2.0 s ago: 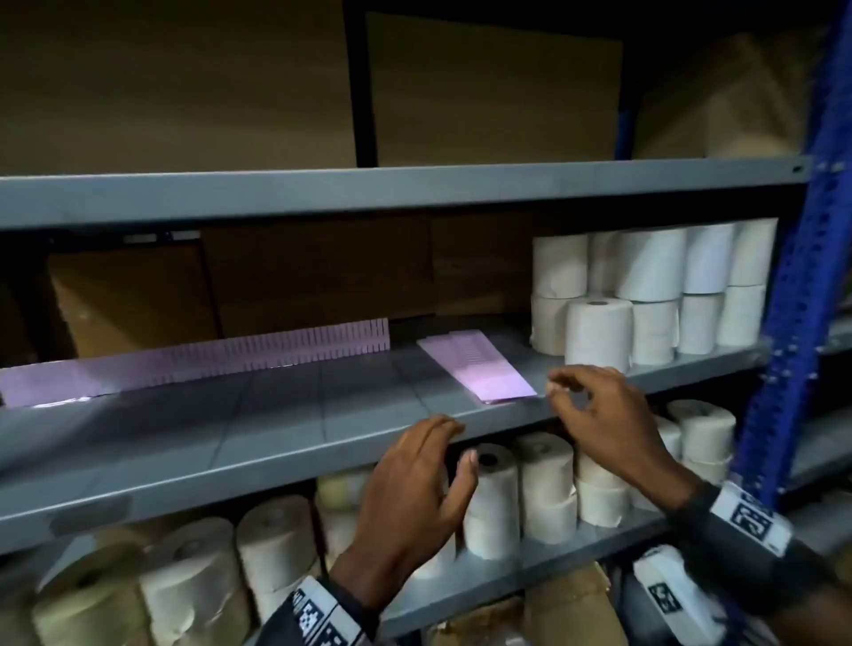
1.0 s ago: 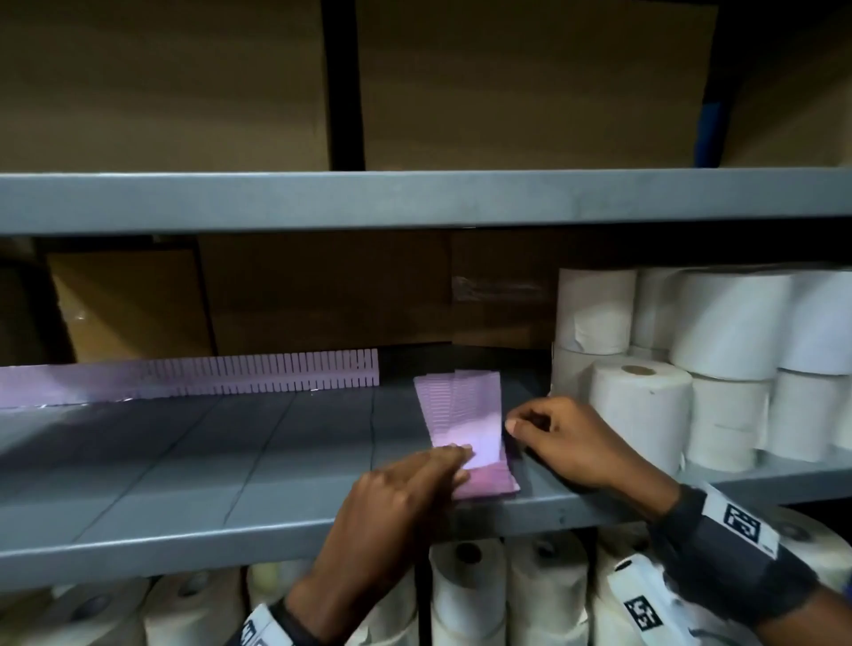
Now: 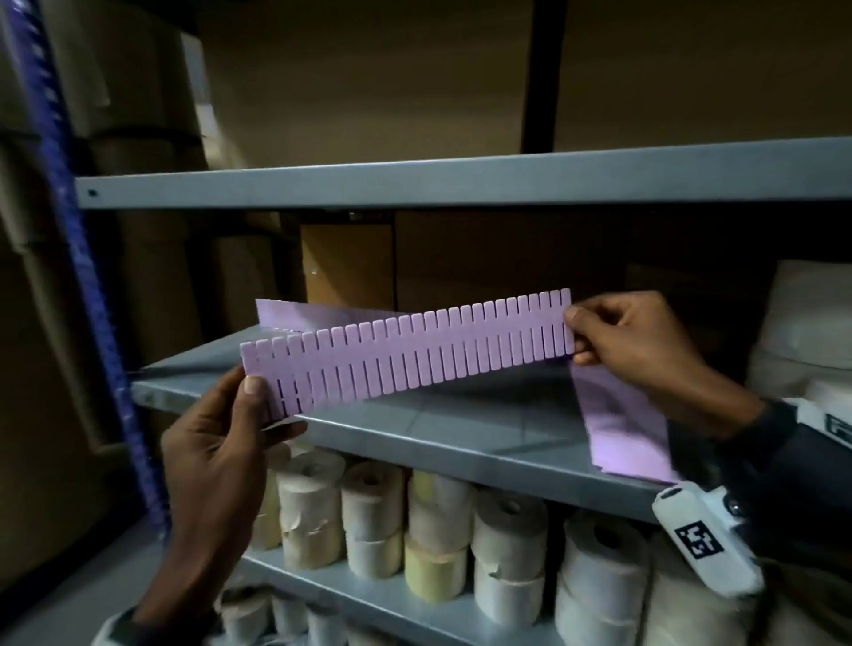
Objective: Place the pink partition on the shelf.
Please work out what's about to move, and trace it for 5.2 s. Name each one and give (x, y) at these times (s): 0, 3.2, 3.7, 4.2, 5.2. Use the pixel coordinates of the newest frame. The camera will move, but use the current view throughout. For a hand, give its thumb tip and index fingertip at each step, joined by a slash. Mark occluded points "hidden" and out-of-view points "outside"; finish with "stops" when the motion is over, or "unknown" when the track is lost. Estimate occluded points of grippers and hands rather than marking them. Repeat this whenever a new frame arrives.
pink slotted partition strip: (415, 350) (208, 335) (214, 359) (210, 351) (208, 351)
right hand: (568, 314)/(559, 317) (254, 276)/(257, 285) (258, 298)/(266, 299) (252, 299)/(260, 299) (253, 300)/(247, 300)

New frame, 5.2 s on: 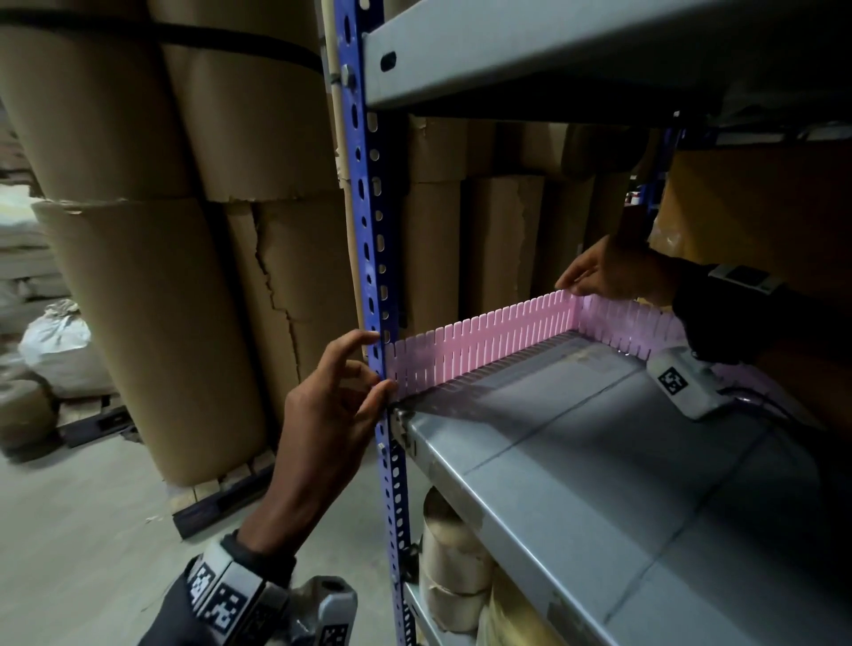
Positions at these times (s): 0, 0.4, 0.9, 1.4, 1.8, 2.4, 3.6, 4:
left hand: (391, 393)/(372, 330) (396, 396)/(398, 334) (394, 411)/(389, 332) outside/(354, 593) unknown
right hand: (576, 286)/(564, 283) (575, 288)/(564, 285) (580, 265)/(590, 282) (643, 355)/(689, 392) unknown

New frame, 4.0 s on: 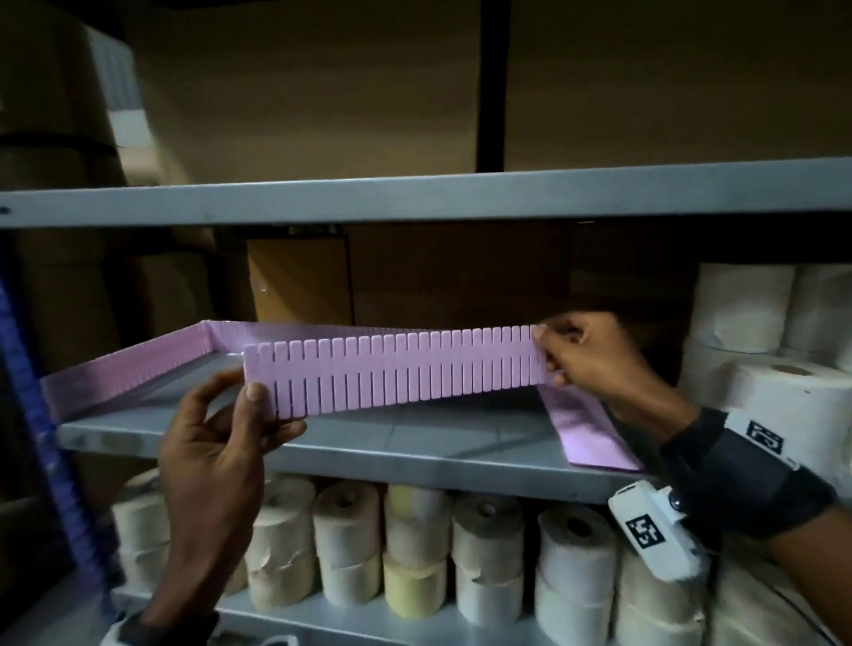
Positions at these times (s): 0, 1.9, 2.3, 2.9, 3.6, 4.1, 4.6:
pink slotted partition strip: (399, 369) (181, 335) (176, 337) (180, 356) (193, 370) stops
left hand: (251, 391)/(249, 368) (96, 361)/(95, 341) (93, 363)/(87, 342) (98, 388)/(97, 366) (118, 406)/(120, 393) (131, 421)/(129, 418) (132, 425)/(132, 419)
right hand: (534, 333)/(535, 336) (252, 283)/(257, 293) (251, 285)/(256, 294) (248, 306)/(254, 315) (247, 310)/(253, 319) (245, 319)/(260, 328) (253, 322)/(260, 321)

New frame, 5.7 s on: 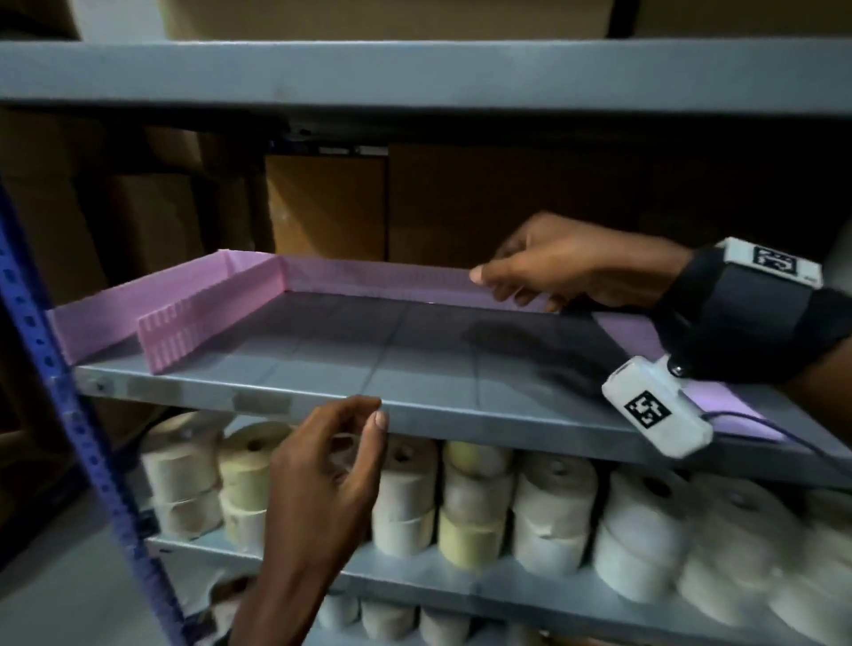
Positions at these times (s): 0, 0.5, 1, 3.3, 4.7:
pink slotted partition strip: (672, 373) (672, 373) (674, 370) (276, 273) (288, 294)
left hand: (379, 420)/(383, 409) (720, 461)/(691, 438) (760, 438)/(737, 410) unknown
right hand: (467, 270)/(483, 282) (749, 364)/(753, 384) (769, 397)/(735, 396) (372, 200)/(370, 211) (340, 241)/(346, 247)

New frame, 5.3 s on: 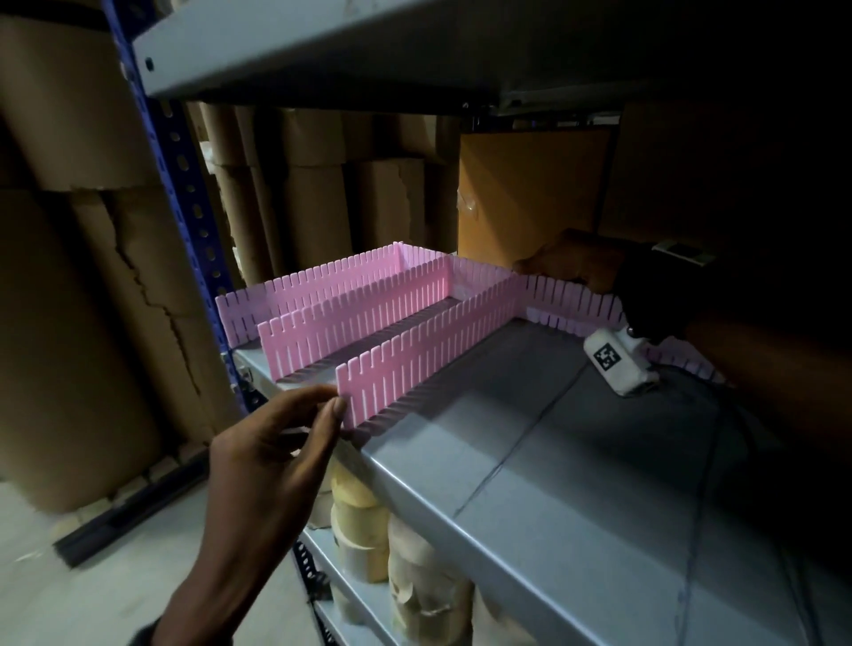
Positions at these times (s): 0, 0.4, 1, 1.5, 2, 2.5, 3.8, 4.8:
pink slotted partition strip: (437, 342) (433, 342) (431, 347) (426, 350) (496, 377) stops
left hand: (344, 419)/(350, 394) (348, 438)/(349, 427) (345, 437)/(347, 426) (341, 439)/(343, 424) (330, 547)/(330, 515) outside unknown
right hand: (513, 266)/(530, 266) (507, 270)/(527, 247) (527, 282)/(516, 264) (518, 309)/(516, 258) (527, 306)/(555, 298) outside unknown

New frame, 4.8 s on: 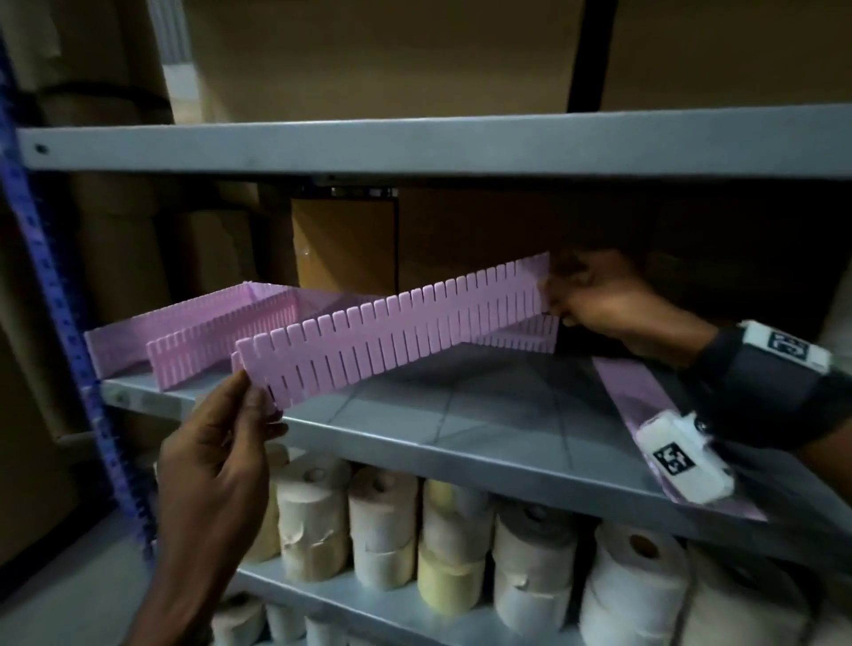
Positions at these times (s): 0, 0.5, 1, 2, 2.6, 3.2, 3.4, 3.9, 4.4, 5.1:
pink slotted partition strip: (402, 328) (334, 321) (353, 314) (360, 316) (371, 342) (372, 352) (371, 352) (371, 352) (366, 358) (366, 358)
left hand: (259, 394)/(268, 358) (221, 390)/(206, 359) (294, 369)/(282, 340) (308, 375)/(303, 348) (345, 389)/(338, 364) (343, 416)/(337, 416) (341, 413)/(336, 420) (336, 414)/(329, 431) (327, 440)/(321, 427) (648, 531)/(636, 514)
right hand: (537, 276)/(535, 278) (440, 262)/(436, 269) (414, 256)/(414, 272) (409, 267)/(410, 278) (409, 295)/(413, 292) (409, 298)/(408, 300) (414, 299)/(405, 299) (421, 305)/(407, 296) (430, 294)/(430, 298) (678, 404)/(680, 417)

